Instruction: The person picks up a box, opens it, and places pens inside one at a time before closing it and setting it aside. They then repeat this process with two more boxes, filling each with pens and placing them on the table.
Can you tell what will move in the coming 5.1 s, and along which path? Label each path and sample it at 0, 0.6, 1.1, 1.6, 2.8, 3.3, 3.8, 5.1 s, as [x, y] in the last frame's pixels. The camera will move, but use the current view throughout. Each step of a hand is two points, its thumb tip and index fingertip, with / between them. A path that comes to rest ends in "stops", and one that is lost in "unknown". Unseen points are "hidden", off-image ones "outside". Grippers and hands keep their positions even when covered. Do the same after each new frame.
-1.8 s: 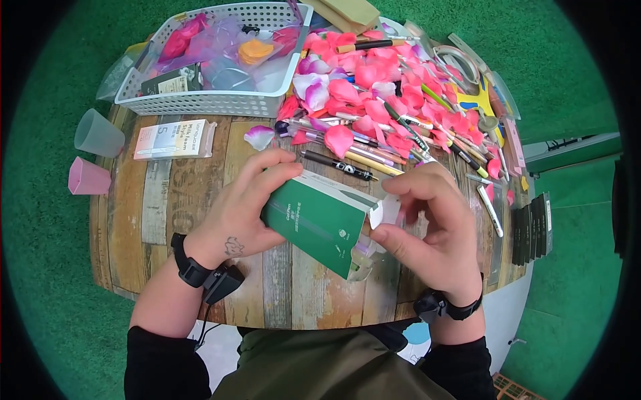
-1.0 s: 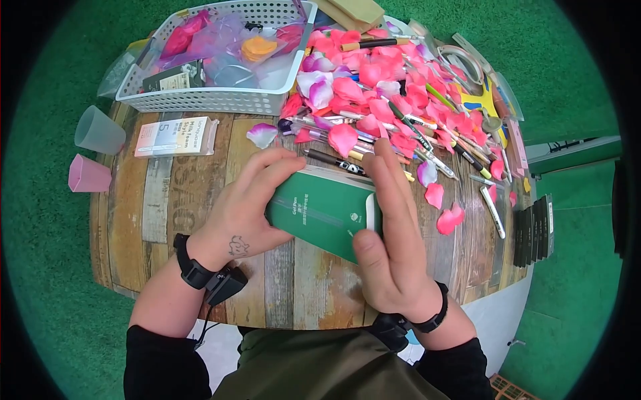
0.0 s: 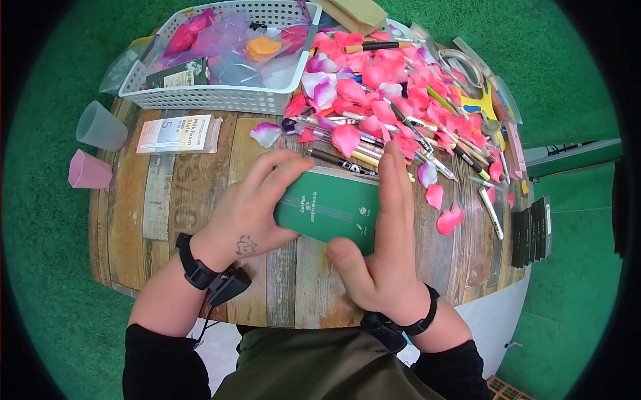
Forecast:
right hand: [324, 240]/[387, 151] [327, 239]/[371, 153] [404, 223]/[396, 178] [391, 270]/[385, 250] [467, 182]/[457, 165] [390, 233]/[405, 193] [386, 253]/[399, 190] [372, 227]/[393, 168]

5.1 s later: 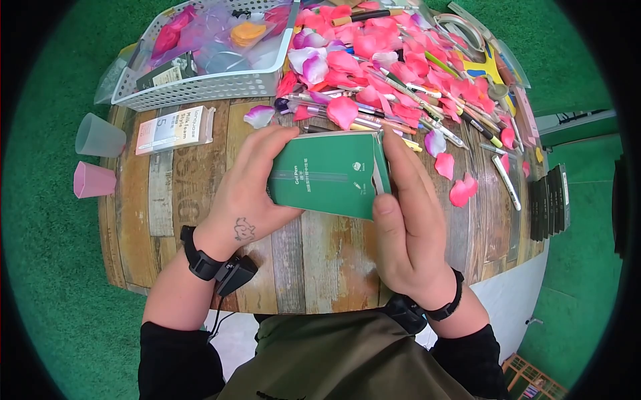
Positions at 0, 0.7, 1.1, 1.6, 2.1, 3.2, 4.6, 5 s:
right hand: [372, 201]/[389, 133] [388, 222]/[384, 141] [367, 222]/[384, 135] [350, 223]/[389, 129] [350, 223]/[388, 129] [352, 221]/[390, 128] [405, 171]/[394, 138] [396, 184]/[398, 162]

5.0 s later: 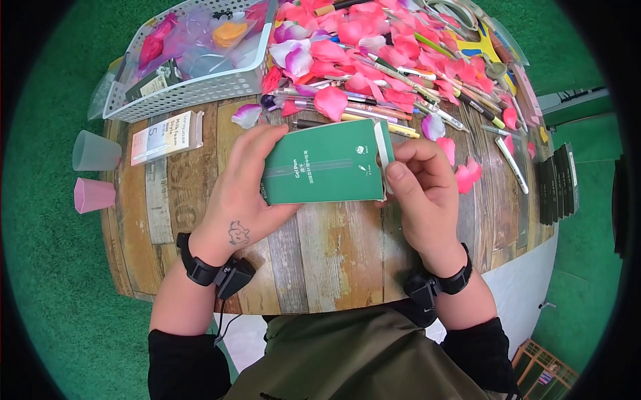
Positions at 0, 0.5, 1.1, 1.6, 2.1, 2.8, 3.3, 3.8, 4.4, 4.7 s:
green gel pen box: [325, 163] [324, 162] [319, 153] [320, 152] [318, 153] [335, 223] [528, 194] [518, 203] [528, 194] [530, 199]
left hand: [293, 191]/[284, 127] [287, 189]/[280, 127] [290, 187]/[268, 119] [292, 189]/[267, 120] [290, 189]/[269, 122] [313, 240]/[331, 179] [313, 230]/[329, 184] [316, 223]/[326, 195] [315, 205]/[316, 177] [283, 252]/[279, 234]
right hand: [389, 174]/[390, 151] [387, 167]/[385, 155] [392, 180]/[393, 155] [390, 180]/[398, 165] [383, 196]/[386, 168] [369, 279]/[367, 214] [527, 225]/[547, 205] [519, 228]/[535, 213] [528, 211]/[538, 199] [496, 226]/[495, 216]

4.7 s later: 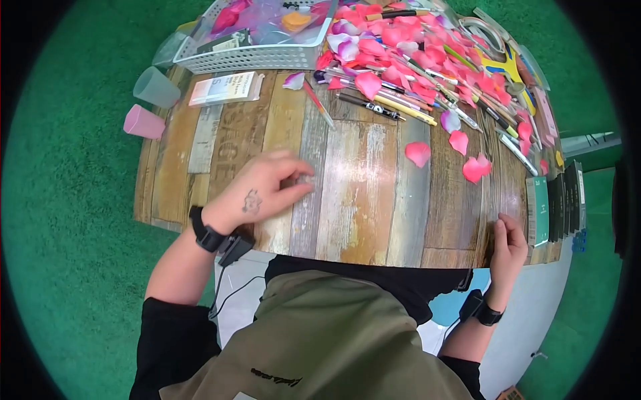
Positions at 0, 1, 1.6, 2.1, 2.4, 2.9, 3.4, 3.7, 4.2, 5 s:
white Milk Foam Style pen box: [225, 89] [225, 89] [225, 89] [225, 89] [225, 89] [225, 89] [232, 86] [232, 87] [261, 98] [283, 150]
pale green patterned pen: hidden hidden [432, 80] [432, 80] [432, 80] [432, 80] [432, 80] [432, 80] [465, 93] [434, 106]
round white sticker: [306, 180] [249, 180] stops
left hand: [307, 189]/[307, 173] [262, 204]/[254, 203] [266, 201]/[255, 205] [280, 212]/[272, 213] [280, 200]/[276, 186] [211, 110]/[218, 84] [216, 114]/[226, 80] [206, 110]/[214, 78] [235, 123]/[242, 81] [271, 175]/[271, 125]
right hand: [501, 223]/[501, 215] [492, 222]/[494, 221] [494, 223]/[495, 222] [494, 220]/[495, 220] [495, 218]/[496, 219] [494, 217]/[495, 219] [465, 114]/[463, 108] [446, 90]/[447, 84] [477, 109]/[479, 100] [455, 116]/[449, 109]

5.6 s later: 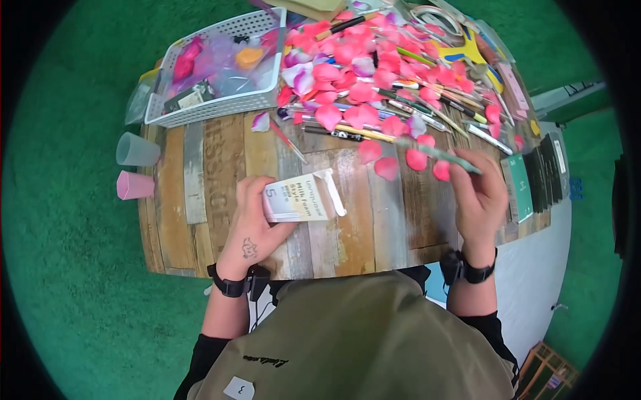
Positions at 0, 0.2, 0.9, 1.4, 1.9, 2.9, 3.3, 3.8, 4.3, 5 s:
white Milk Foam Style pen box: [302, 198] [309, 203] [310, 209] [304, 230] [286, 219] [310, 229] [309, 228] [308, 227] [300, 222] [311, 226]
pale green patterned pen: [437, 154] [402, 215] [403, 234] [329, 235] [294, 235] hidden hidden hidden hidden hidden
pale yellow pen: [367, 133] [367, 133] [367, 133] [367, 133] [367, 133] [367, 133] [369, 139] [400, 170] [399, 178] [352, 160]
left hand: [291, 221]/[271, 180] [294, 222]/[277, 183] [293, 229]/[278, 188] [302, 245]/[279, 200] [295, 239]/[261, 197] [299, 238]/[278, 198] unknown
right hand: [449, 173]/[453, 156] [434, 216]/[437, 193] [427, 250]/[438, 229] [358, 233]/[356, 214] [358, 152]/[359, 138] [344, 242]/[337, 227] [394, 152]/[398, 142] [448, 164]/[442, 150] [445, 162]/[437, 154] [365, 141]/[367, 130]

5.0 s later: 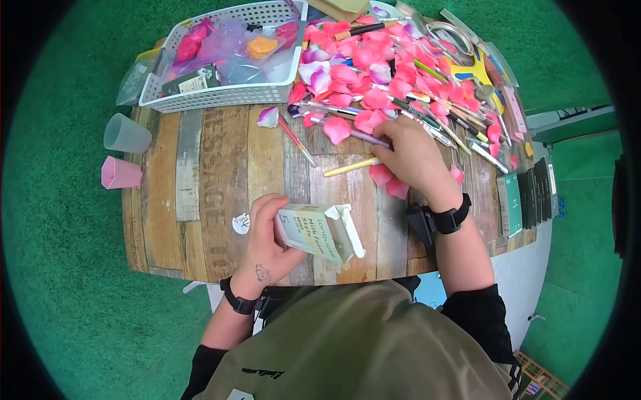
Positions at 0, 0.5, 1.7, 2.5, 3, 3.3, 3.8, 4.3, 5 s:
white Milk Foam Style pen box: [317, 232] [319, 232] [326, 223] [332, 242] [312, 226] [325, 229] [330, 232] [340, 239] [340, 243]
lavender pen: [363, 136] [344, 154] stops
peach pen with orange tip: hidden [350, 122] [439, 182] [393, 258] [315, 213] [339, 214] [348, 219] [364, 233] [371, 252]
light blue pen: [353, 111] [353, 111] [353, 111] [353, 111] [353, 111] [370, 111] [383, 120] [355, 181] [349, 201]
left hand: [307, 243]/[286, 200] [308, 242]/[287, 201] [307, 238]/[297, 195] [327, 248]/[315, 202] [319, 243]/[299, 196] [322, 245]/[305, 198] [320, 242]/[308, 200] [327, 247]/[320, 204] [327, 247]/[321, 206]
right hand: [377, 149]/[380, 138] [390, 139]/[389, 131] [445, 204]/[450, 187] [402, 269]/[401, 245] [416, 132]/[417, 122] [397, 137]/[401, 120] [415, 138]/[416, 128] [393, 233]/[386, 210] [383, 254]/[377, 225]

